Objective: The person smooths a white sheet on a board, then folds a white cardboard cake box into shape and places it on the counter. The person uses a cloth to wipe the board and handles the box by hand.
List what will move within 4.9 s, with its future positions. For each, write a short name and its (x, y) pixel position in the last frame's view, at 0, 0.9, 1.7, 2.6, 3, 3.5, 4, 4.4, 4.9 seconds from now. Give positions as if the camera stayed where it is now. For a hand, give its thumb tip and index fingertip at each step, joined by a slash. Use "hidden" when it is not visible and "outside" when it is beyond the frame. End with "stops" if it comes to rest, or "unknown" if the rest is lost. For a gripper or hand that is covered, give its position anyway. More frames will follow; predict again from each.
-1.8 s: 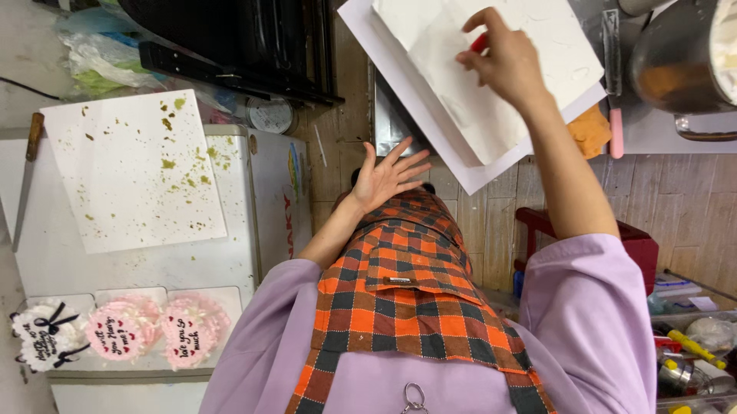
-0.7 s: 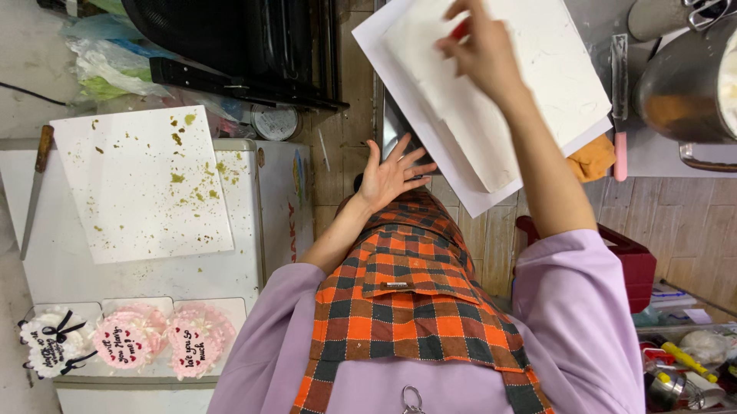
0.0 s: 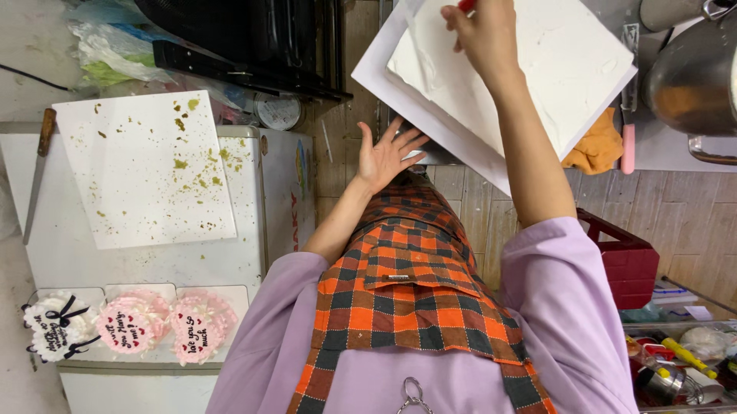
white frosted cake on board: (501, 63) (510, 62) (509, 82) (514, 90) (517, 85) (499, 77) (488, 72) (498, 75) (503, 74)
clear plastic scraper with red grip: (449, 34) (527, 48) (445, 83) (534, 100) (493, 82) (599, 131) (616, 135) (611, 115) (592, 97)
left hand: (358, 124)/(403, 116) (335, 128)/(380, 113) (353, 131)/(398, 126) (339, 129)/(388, 117) (354, 136)/(403, 131) (368, 128)/(410, 132) (375, 121)/(415, 131) (372, 125)/(417, 129) (370, 135)/(416, 138)
right hand: (452, 11)/(464, 2) (535, 22)/(551, 10) (450, 66)/(467, 45) (542, 91)/(563, 75) (501, 69)/(521, 51) (610, 134)/(632, 124) (614, 158)/(624, 142) (615, 126)/(622, 113) (602, 105)/(636, 67)

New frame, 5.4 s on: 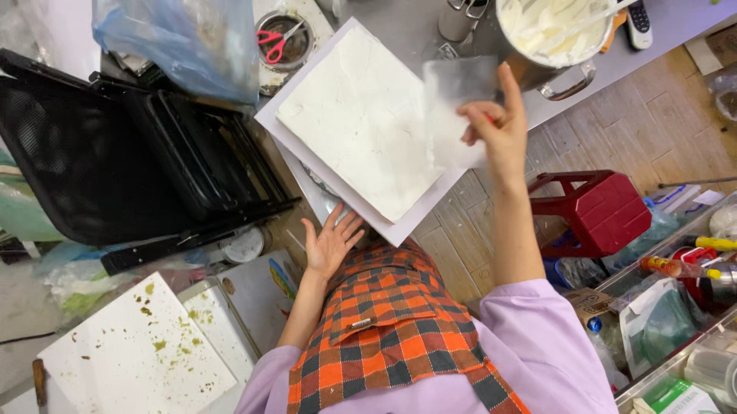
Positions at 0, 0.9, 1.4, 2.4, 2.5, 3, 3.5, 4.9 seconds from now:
white frosted cake on board: (368, 129) (391, 126) (388, 127) (386, 125) (384, 126) (394, 124) (396, 123) (377, 118)
clear plastic scraper with red grip: (463, 113) (358, 126) (340, 130) (385, 132) (397, 125) (380, 151) (354, 164) (370, 110)
left hand: (301, 216)/(342, 201) (303, 223)/(341, 197) (308, 224)/(343, 199) (299, 223)/(333, 196) (294, 224)/(328, 195) (297, 226)/(335, 201) (290, 228)/(329, 199) (292, 225)/(323, 198)
right hand: (471, 108)/(504, 65) (356, 108)/(354, 94) (337, 116)/(334, 102) (381, 118)/(384, 100) (399, 116)/(399, 99) (378, 139)/(381, 124) (353, 151)/(354, 138) (369, 94)/(368, 76)

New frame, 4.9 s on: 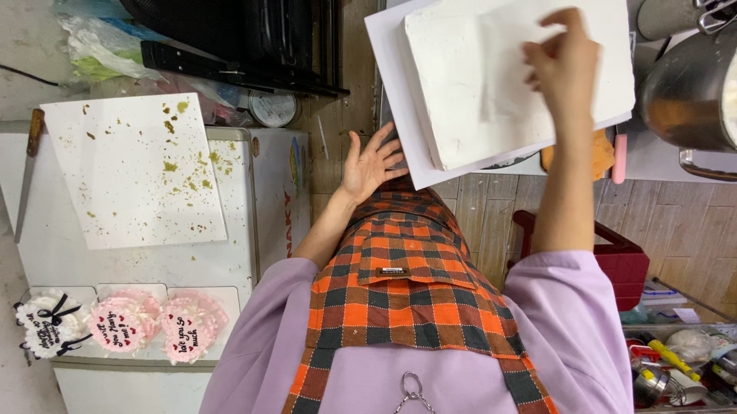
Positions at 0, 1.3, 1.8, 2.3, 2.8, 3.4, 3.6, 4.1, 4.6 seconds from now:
white frosted cake on board: (507, 75) (506, 69) (497, 66) (496, 66) (492, 75) (491, 86) (490, 82) (505, 95) (497, 105)
clear plastic scraper with red grip: (516, 63) (540, 84) (521, 60) (491, 48) (525, 65) (475, 82) (473, 95) (667, 157) (647, 148)
left hand: (353, 135)/(392, 123) (339, 128)/(384, 121) (340, 131)/(383, 124) (350, 136)/(392, 128) (394, 152)/(421, 147) (365, 142)/(398, 126) (330, 132)/(365, 117) (337, 139)/(374, 130) (352, 136)/(386, 134)
right hand: (529, 44)/(545, 21) (544, 68)/(562, 48) (534, 40)/(551, 18) (499, 20)/(513, 1) (552, 53)/(557, 29) (484, 63)/(489, 42) (486, 74)/(489, 54) (654, 185)/(720, 175) (618, 168)/(644, 152)

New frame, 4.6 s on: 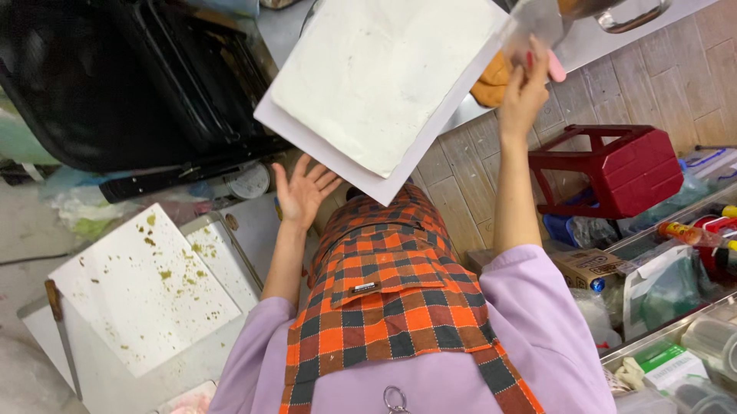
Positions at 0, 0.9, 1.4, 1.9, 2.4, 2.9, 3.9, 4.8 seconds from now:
white frosted cake on board: (382, 75) (361, 90) (348, 80) (344, 57) (343, 31) (344, 20) (335, 13) (334, 24)
clear plastic scraper with red grip: (532, 32) (458, 169) (489, 117) (458, 96) outside outside outside (620, 43)
left hand: (274, 166)/(314, 150) (258, 163)/(306, 153) (276, 166)/(316, 155) (311, 160)/(346, 137) (312, 146)/(323, 131) (324, 146)/(339, 124) (328, 144)/(343, 123) (332, 138)/(349, 122)
right hand: (522, 64)/(533, 37) (476, 185)/(478, 169) (486, 146)/(492, 127) (461, 121)/(463, 104) (677, 4)/outside outside outside (639, 15)/(640, 25)

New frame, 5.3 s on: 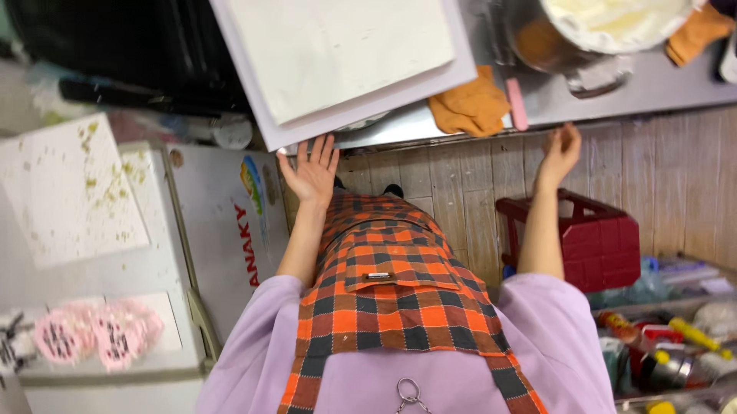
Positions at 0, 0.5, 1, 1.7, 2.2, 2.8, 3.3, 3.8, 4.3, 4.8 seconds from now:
white frosted cake on board: (342, 46) (342, 64) (357, 79) (338, 86) (341, 76) (321, 80) (310, 82) (306, 64) (285, 38) (290, 36)
left hand: (277, 155)/(304, 136) (230, 138)/(258, 115) (254, 149)/(285, 122) (272, 168)/(314, 143) (264, 173)/(303, 143) (263, 162)/(301, 132) (273, 157)/(300, 134) (245, 142)/(276, 125) (235, 139)/(292, 123) (223, 130)/(289, 117)
right hand: (557, 130)/(568, 121) (454, 164)/(451, 157) (456, 156)/(451, 151) (462, 150)/(457, 145) (451, 140)/(445, 135) (445, 137)/(425, 137) (451, 108)/(436, 112) (460, 112)/(440, 99) (453, 140)/(439, 118) (446, 145)/(433, 127)

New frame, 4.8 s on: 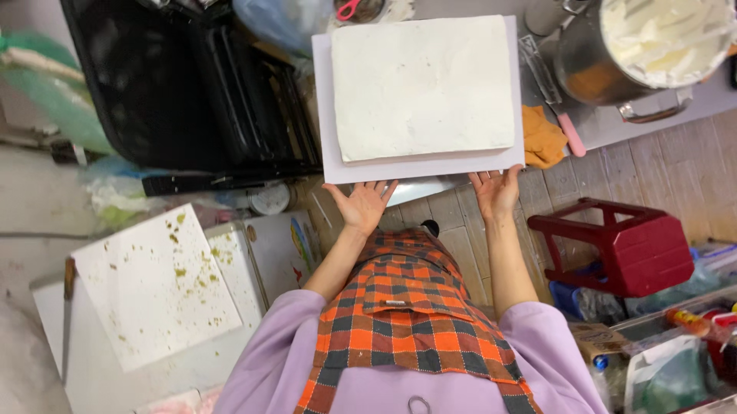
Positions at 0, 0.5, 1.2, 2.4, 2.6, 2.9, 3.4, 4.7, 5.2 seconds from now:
white frosted cake on board: (421, 94) (429, 93) (504, 114) (504, 114) (504, 114) (504, 114) (504, 114) (428, 106) (431, 103)
orange cloth: (542, 137) (542, 137) (578, 129) (614, 188) (587, 186) (593, 190) (612, 226) (598, 177) (596, 71)
left hand: (319, 186)/(366, 163) (329, 204)/(368, 188) (507, 190)/(512, 184) (582, 203)/(579, 196) (524, 186)/(524, 189) (544, 199)/(545, 199) (597, 230)/(611, 195) (470, 163)/(478, 146) (464, 178)/(463, 159)
right hand: (523, 164)/(500, 149) (513, 164)/(542, 141) (556, 141)/(568, 121) (595, 187)/(568, 180) (600, 179)/(578, 169) (604, 182)/(580, 169) (579, 203)/(554, 202) (582, 160)/(579, 139) (565, 79)/(571, 57)

